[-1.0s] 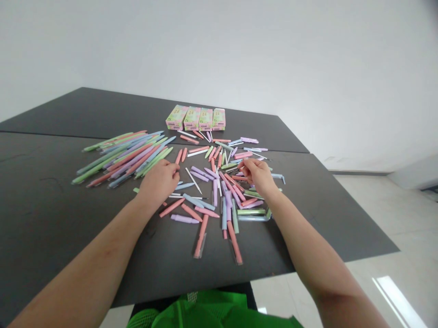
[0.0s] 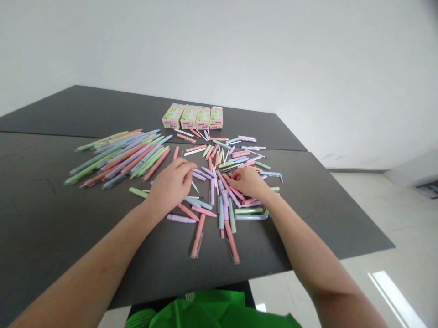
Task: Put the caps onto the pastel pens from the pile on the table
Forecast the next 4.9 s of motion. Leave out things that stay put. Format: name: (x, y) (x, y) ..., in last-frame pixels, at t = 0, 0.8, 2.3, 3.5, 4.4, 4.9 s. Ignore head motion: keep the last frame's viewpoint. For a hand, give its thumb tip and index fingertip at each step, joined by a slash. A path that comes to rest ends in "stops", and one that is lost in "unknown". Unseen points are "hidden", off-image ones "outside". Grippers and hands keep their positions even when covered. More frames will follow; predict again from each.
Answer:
pink pen body with white refill: hidden (226, 170) (199, 149) (205, 160) (222, 174) (214, 170)
left hand: (190, 170)/(197, 168) (231, 168)/(229, 172) (203, 152)/(205, 147) (209, 162)/(214, 158) (221, 178)/(230, 172) (218, 174)/(221, 168)
right hand: (225, 175)/(237, 185) (230, 171)/(229, 177) (214, 182)/(210, 183) (256, 157)/(253, 157) (232, 174)/(231, 174) (248, 162)/(244, 160)

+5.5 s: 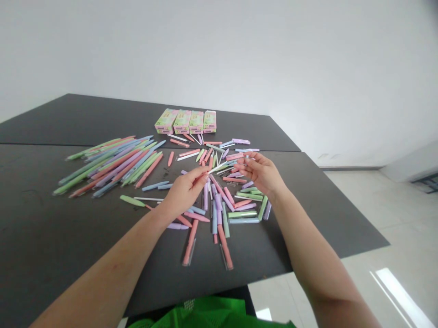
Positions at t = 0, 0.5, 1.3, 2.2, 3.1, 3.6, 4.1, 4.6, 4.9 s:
pink pen body with white refill: (206, 173) (207, 172) (208, 174) (208, 173) (210, 178) (211, 178) (210, 179) (211, 182) (211, 182)
left hand: (208, 177)/(212, 170) (209, 177)/(211, 170) (209, 177)/(211, 171) (209, 177)/(212, 171) (210, 181)/(214, 176) (211, 182)/(215, 177) (211, 182)/(215, 178) (213, 184)/(218, 180) (213, 186)/(213, 183)
right hand: (245, 160)/(246, 157) (248, 175)/(242, 173) (236, 183)/(233, 183) (226, 177)/(223, 177) (234, 169)/(233, 167) (232, 173)/(230, 171) (234, 172)/(232, 170) (229, 177)/(225, 175) (229, 177)/(228, 175)

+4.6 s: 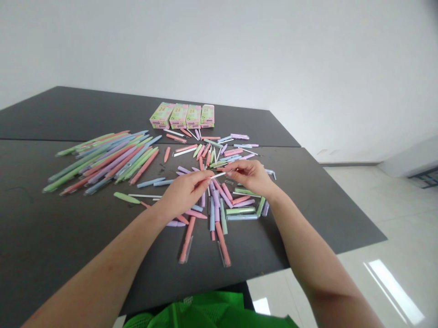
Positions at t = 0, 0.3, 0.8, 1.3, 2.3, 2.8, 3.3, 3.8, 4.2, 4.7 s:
pink pen cap: hidden hidden hidden (241, 200) (237, 177) (245, 168) (241, 170) (236, 173) (229, 176) (228, 178)
left hand: (210, 181)/(216, 176) (211, 183)/(210, 179) (210, 181)/(209, 179) (208, 180)/(207, 176) (206, 180)/(206, 175) (207, 179)/(206, 175) (208, 180)/(208, 177) (211, 183)/(212, 181) (213, 184)/(215, 183) (213, 184)/(217, 182)
right hand: (227, 173)/(223, 171) (227, 174)/(226, 171) (226, 173)/(227, 172) (235, 168)/(234, 172) (236, 184)/(238, 184) (239, 172)/(237, 169) (237, 176)/(232, 171) (230, 179)/(228, 174) (224, 182)/(223, 180) (220, 182)/(220, 183)

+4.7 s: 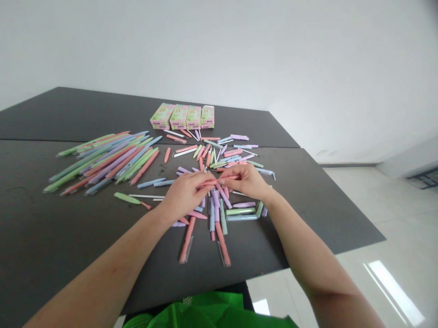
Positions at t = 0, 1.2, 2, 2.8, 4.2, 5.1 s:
pink pen body with white refill: (209, 183) (207, 179) (207, 179) (207, 178) (206, 176) (152, 152)
pink pen cap: (228, 179) (220, 177) (221, 177) (219, 178) (217, 175) hidden
left hand: (213, 185)/(217, 183) (209, 181)/(213, 179) (208, 180)/(211, 178) (207, 179)/(211, 178) (205, 178)/(209, 175) (154, 159)/(160, 149)
right hand: (220, 183)/(220, 184) (224, 173)/(226, 187) (226, 171)/(228, 187) (224, 175)/(223, 182) (220, 174)/(223, 181) (232, 165)/(231, 170)

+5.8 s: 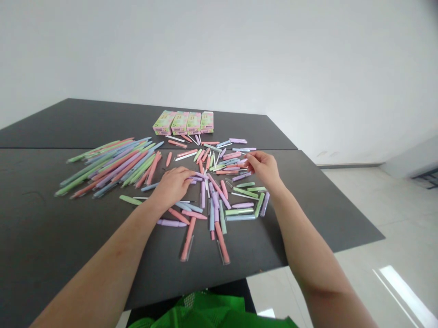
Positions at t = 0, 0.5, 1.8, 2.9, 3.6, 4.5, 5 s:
purple pen barrel: (241, 177) (241, 177) (252, 164) (243, 179) stops
right hand: (246, 156)/(244, 160) (260, 160)/(256, 159) (251, 158)/(249, 159) (241, 172)/(238, 167) (238, 169)/(236, 170) (267, 155)/(266, 155) (265, 172)/(261, 169)

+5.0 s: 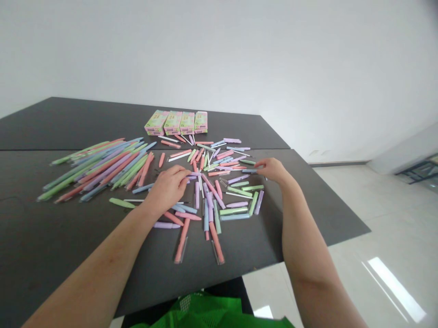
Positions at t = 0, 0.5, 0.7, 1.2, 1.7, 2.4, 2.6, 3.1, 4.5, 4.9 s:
blue pen barrel: (250, 171) (246, 167) (236, 162) (206, 176) (198, 174) (196, 172) (195, 170) (189, 166) (199, 172) (203, 174)
white pen refill: hidden hidden hidden hidden hidden hidden hidden (217, 179) (230, 160) (228, 161)
left hand: (187, 178)/(193, 175) (187, 176)/(194, 173) (193, 175)/(198, 170) (209, 181)/(210, 183) (203, 175)/(204, 179) (200, 174)/(202, 173) (200, 176)/(201, 169) (194, 173)/(195, 168) (200, 177)/(202, 172) (200, 179)/(205, 173)
right hand: (259, 172)/(255, 169) (251, 172)/(252, 171) (238, 168)/(241, 170) (208, 189)/(212, 186) (228, 174)/(226, 169) (230, 175)/(226, 176) (234, 175)/(229, 176) (220, 181)/(218, 182) (220, 165)/(221, 166) (221, 161)/(218, 165)

